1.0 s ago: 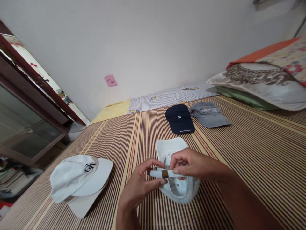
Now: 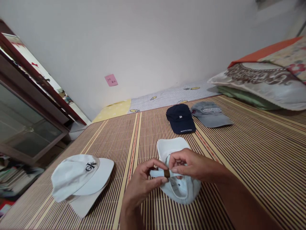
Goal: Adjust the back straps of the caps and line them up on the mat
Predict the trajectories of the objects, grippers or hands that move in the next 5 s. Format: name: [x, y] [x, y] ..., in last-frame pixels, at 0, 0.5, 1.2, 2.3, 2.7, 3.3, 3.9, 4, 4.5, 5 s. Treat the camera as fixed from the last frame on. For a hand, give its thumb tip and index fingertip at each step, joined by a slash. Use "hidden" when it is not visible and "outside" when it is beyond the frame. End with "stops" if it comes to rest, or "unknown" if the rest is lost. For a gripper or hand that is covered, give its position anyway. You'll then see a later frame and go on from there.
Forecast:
left hand: [169, 180]/[167, 171] [167, 173]/[169, 166] [166, 168]/[169, 162] [167, 175]/[167, 170] [167, 174]/[163, 170] [167, 170]/[161, 173] [164, 168]/[158, 168] [167, 169]/[160, 165] [162, 168]/[158, 168] [158, 168]/[153, 178]
right hand: [172, 172]/[172, 173] [173, 167]/[175, 169] [171, 163]/[172, 166] [171, 174]/[174, 175] [168, 176]/[174, 176] [167, 176]/[174, 176] [167, 170]/[173, 172] [167, 168]/[172, 171] [178, 176]/[178, 177] [182, 164]/[180, 168]

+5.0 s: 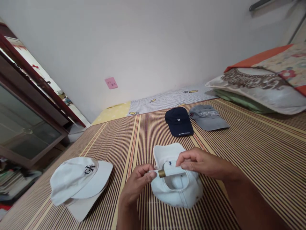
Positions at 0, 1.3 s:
white cap with navy pony logo: [175, 176] [167, 174]
right hand: [178, 167]/[177, 172] [204, 159]/[175, 158]

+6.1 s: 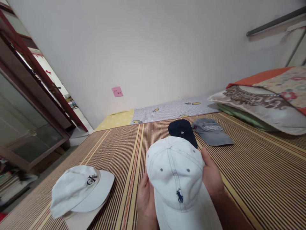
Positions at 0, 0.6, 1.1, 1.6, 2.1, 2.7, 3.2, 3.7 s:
white cap with navy pony logo: [178, 181] [166, 182] [205, 160] [175, 146] [149, 142] [152, 130] [158, 139] [153, 131]
left hand: [150, 168]/[158, 159] [137, 167]/[148, 156] [192, 200]/[196, 178] [167, 177]/[161, 162] [150, 162]/[146, 156] [149, 143]/[150, 142] [151, 148]/[152, 148] [147, 142]/[148, 141]
right hand: [197, 146]/[178, 142] [179, 152]/[172, 152] [223, 145]/[227, 150] [227, 137]/[209, 139] [218, 139]/[208, 142] [220, 140]/[210, 141] [220, 141]/[209, 142] [217, 141]/[208, 142]

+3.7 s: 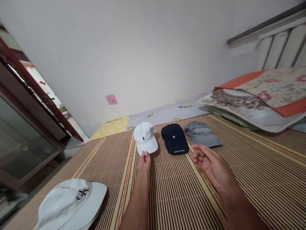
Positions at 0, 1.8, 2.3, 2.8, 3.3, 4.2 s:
left hand: [140, 149]/[142, 149] [173, 148]/[175, 149] [172, 145]/[174, 145] [171, 144]/[172, 144] [189, 180]/[190, 178] [181, 224]/[179, 221]
right hand: [199, 146]/[193, 147] [217, 142]/[211, 142] [222, 141]/[215, 141] [219, 141]/[213, 141] [214, 142]/[208, 142] [184, 172]/[187, 181]

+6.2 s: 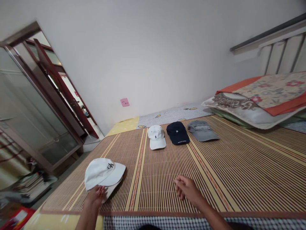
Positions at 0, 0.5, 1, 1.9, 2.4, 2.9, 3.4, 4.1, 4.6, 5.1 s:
white CK logo cap: [103, 173] [103, 173] [123, 164] [164, 147] [167, 159] [164, 159] [171, 165] [172, 170] [174, 174] [175, 175]
left hand: [98, 179]/[96, 180] [105, 179]/[101, 181] unknown
right hand: [172, 178]/[175, 186] [173, 179]/[175, 186] [172, 179]/[174, 186] [171, 179]/[174, 184] [174, 175]/[174, 182] [182, 146]/[167, 150] [181, 150]/[168, 153] [180, 153]/[169, 155] [181, 155]/[169, 158] [183, 153]/[171, 155]

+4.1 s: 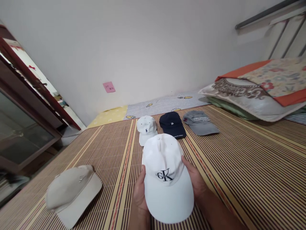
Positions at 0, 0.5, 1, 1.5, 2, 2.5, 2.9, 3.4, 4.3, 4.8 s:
white CK logo cap: [166, 177] [169, 184] [171, 185] [172, 186] [169, 188] [171, 188] [169, 191] [166, 191] [166, 187] [153, 177]
left hand: [147, 164]/[162, 162] [145, 167]/[162, 162] [148, 168]/[166, 163] [143, 166]/[160, 157] [144, 169]/[156, 162] [140, 168]/[154, 162] [138, 166]/[153, 157] [140, 165]/[149, 161] [143, 167]/[151, 159] [124, 166]/[125, 160]
right hand: [178, 155]/[163, 158] [179, 158]/[163, 161] [183, 157]/[165, 158] [181, 156]/[167, 156] [179, 157]/[165, 159] [183, 157]/[169, 157] [180, 157]/[169, 156] [177, 158]/[172, 156] [178, 155]/[169, 150] [175, 166]/[169, 159]

